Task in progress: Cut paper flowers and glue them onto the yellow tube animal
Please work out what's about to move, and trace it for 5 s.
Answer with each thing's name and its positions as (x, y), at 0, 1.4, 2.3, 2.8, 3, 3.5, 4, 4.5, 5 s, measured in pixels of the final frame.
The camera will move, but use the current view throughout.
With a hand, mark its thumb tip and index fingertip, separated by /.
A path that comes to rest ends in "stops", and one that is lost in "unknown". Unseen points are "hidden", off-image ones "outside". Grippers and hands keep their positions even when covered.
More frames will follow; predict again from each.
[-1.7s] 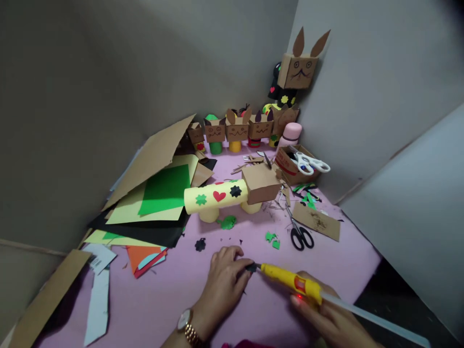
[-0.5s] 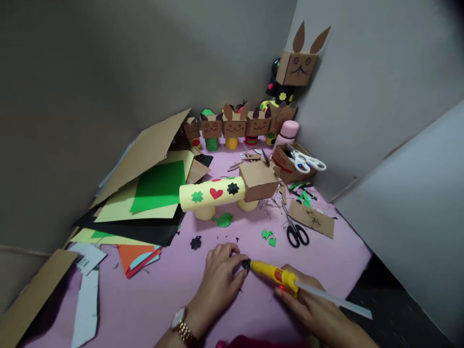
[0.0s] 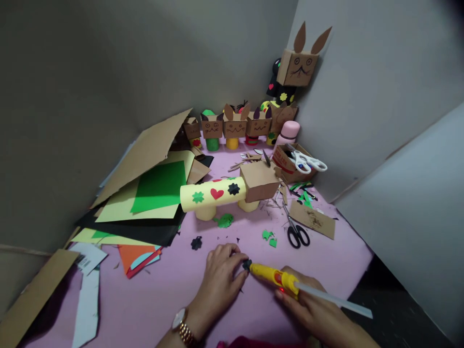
yellow hot glue gun: (280, 278) (283, 278) (290, 274) (319, 239) (313, 239) (316, 246) stops
black paper flower: (247, 264) (248, 264) (249, 265) (249, 263) (249, 263) (249, 263) (249, 263) (235, 257) (207, 219)
left hand: (244, 272)/(251, 262) (243, 271)/(245, 266) (244, 271)/(245, 266) (243, 270)/(245, 264) (243, 270)/(245, 263) (243, 271)/(245, 263) (244, 274)/(245, 261) (226, 260)/(231, 264) (203, 222)/(203, 224)
right hand: (280, 290)/(267, 279) (282, 289)/(269, 277) (285, 287)/(273, 275) (321, 250)/(319, 242) (317, 251)/(318, 233) (286, 263)/(279, 257) (255, 257)/(251, 263) (239, 251)/(243, 258) (223, 222)/(221, 212)

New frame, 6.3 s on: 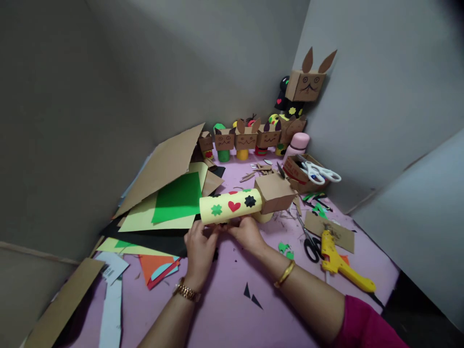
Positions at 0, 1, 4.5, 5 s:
black paper flower: (215, 255) (215, 255) (233, 255) (246, 250)
left hand: (217, 226)/(215, 226) (224, 227)/(214, 211) (231, 261)/(232, 251) (241, 251)/(244, 252)
right hand: (222, 227)/(223, 212) (231, 234)/(225, 214) unknown

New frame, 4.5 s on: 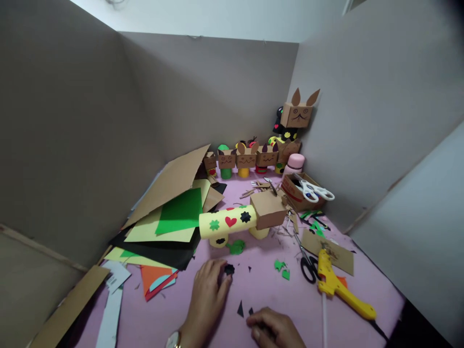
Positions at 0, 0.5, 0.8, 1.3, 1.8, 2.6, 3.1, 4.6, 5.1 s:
black paper flower: (230, 270) (243, 265) (239, 266) (230, 254) hidden hidden (219, 300) stops
green paper flower: hidden hidden hidden (232, 250) (239, 274) (249, 286) (266, 285) (263, 293) (263, 293)
left hand: (228, 275)/(229, 266) (237, 266)/(241, 267) (234, 255)/(236, 250) (230, 256)/(232, 253) (237, 272)/(237, 277) (244, 282)/(245, 282) (224, 265)/(225, 274) (204, 253)/(203, 249) (212, 255)/(212, 252)

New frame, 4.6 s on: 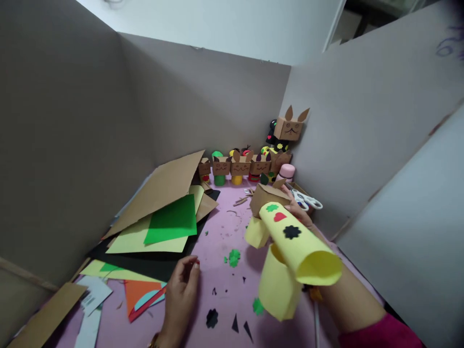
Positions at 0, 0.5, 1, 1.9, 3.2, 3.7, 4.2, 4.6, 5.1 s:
yellow hot glue gun: (313, 291) hidden hidden hidden (336, 283) (307, 317) (293, 319) (294, 318) (296, 322)
left hand: (198, 264)/(196, 260) (207, 266)/(206, 263) (208, 268)/(209, 266) (210, 269)/(209, 267) (233, 282)/(234, 278) (255, 306)/(262, 300) stops

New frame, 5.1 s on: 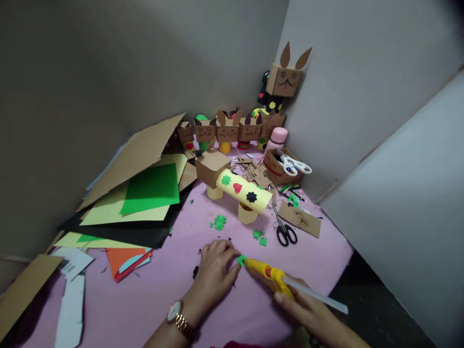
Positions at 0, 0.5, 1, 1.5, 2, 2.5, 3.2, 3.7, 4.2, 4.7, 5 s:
yellow hot glue gun: (270, 275) (269, 273) (269, 274) (279, 278) (307, 236) stops
green paper flower: (241, 260) (242, 260) (242, 260) (242, 261) (243, 259) (243, 259) (239, 230) (238, 214) stops
left hand: (236, 265)/(242, 257) (236, 265)/(242, 258) (236, 266)/(242, 258) (236, 266)/(242, 258) (238, 268)/(238, 260) (236, 264)/(235, 266) (233, 236)/(235, 232) (234, 217)/(234, 218) (236, 216)/(238, 221) (237, 215)/(240, 219) (238, 214)/(241, 218)
right hand: (275, 294)/(262, 271) (274, 293)/(260, 275) (274, 295)/(260, 275) (285, 300)/(275, 292) (307, 244)/(309, 234) (258, 261)/(252, 263) (247, 233)/(243, 235) (243, 221)/(240, 221) (242, 219)/(240, 219) (244, 221)/(240, 216) (259, 217)/(259, 213)

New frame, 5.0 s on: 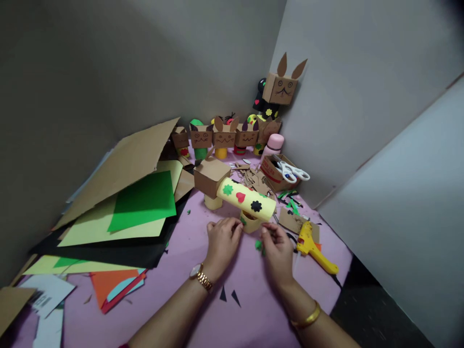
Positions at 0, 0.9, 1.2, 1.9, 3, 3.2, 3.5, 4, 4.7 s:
yellow tube animal with cardboard head: (236, 194) (239, 192) (238, 192) (238, 192) (233, 195) (232, 201) (221, 204) (219, 203) (210, 214)
black paper flower: hidden hidden hidden hidden hidden hidden (235, 238) (232, 246) (226, 261)
left hand: (241, 225)/(243, 229) (246, 219)/(247, 225) (245, 220)/(246, 226) (245, 219)/(246, 225) (221, 190)/(231, 190) (225, 195)/(231, 194) (214, 199)/(224, 201) (210, 204)/(218, 202) (201, 205)/(222, 221)
right hand: (263, 228)/(262, 223) (280, 188)/(264, 189) (279, 191)/(265, 191) (281, 191)/(266, 192) (277, 203)/(259, 204) (269, 214)/(248, 218) (270, 208)/(253, 213) (247, 203)/(242, 199) (261, 207)/(258, 195)

